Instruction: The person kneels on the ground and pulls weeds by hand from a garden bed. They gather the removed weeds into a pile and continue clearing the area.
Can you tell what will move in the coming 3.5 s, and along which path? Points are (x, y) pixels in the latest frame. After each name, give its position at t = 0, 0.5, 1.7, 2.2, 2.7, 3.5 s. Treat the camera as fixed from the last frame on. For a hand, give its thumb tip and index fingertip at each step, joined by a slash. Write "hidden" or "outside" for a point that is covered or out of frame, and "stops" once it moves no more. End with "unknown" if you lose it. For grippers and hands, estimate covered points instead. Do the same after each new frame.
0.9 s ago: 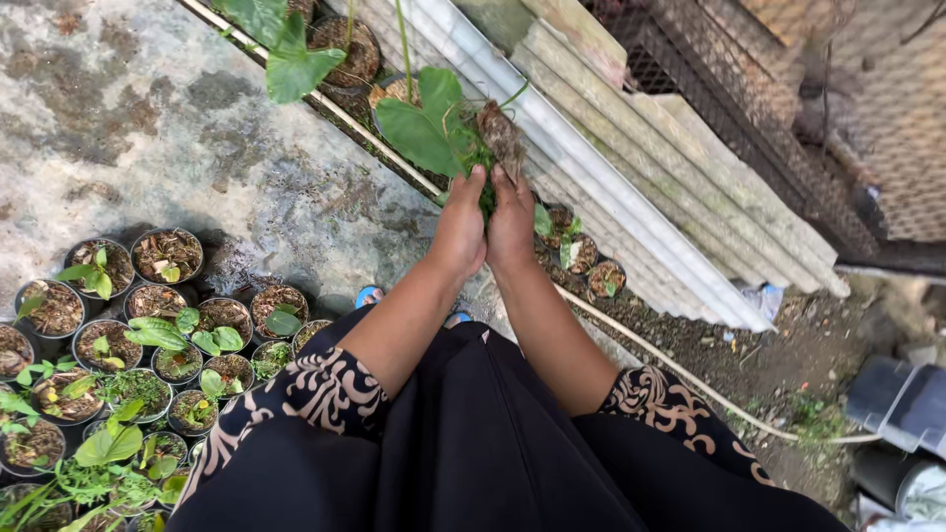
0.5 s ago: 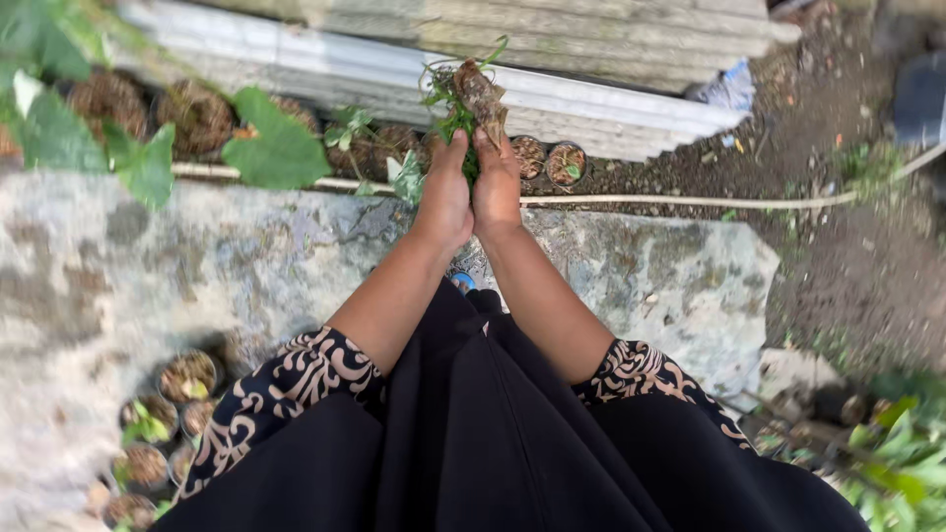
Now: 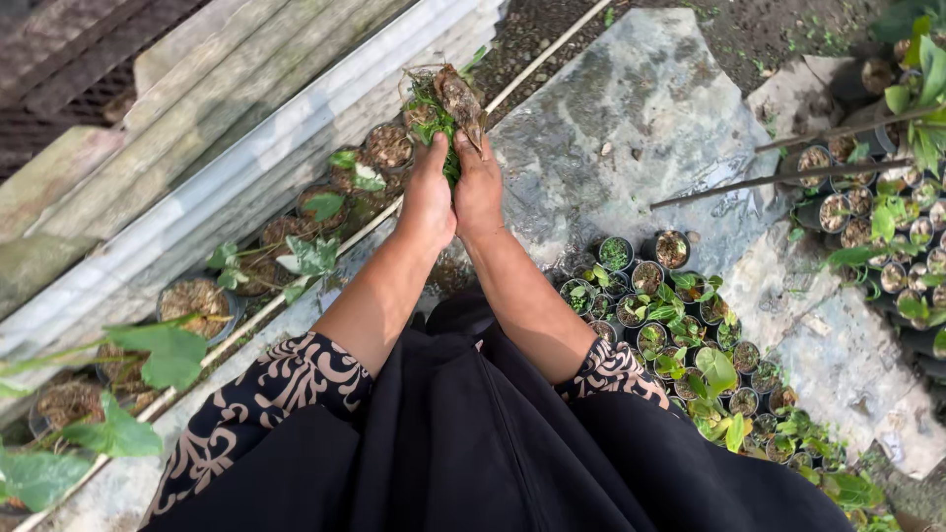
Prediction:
left hand: (439, 139)/(442, 121) (658, 66)/(663, 68) outside outside outside outside
right hand: (460, 137)/(451, 121) (680, 70)/(671, 57) outside outside outside outside

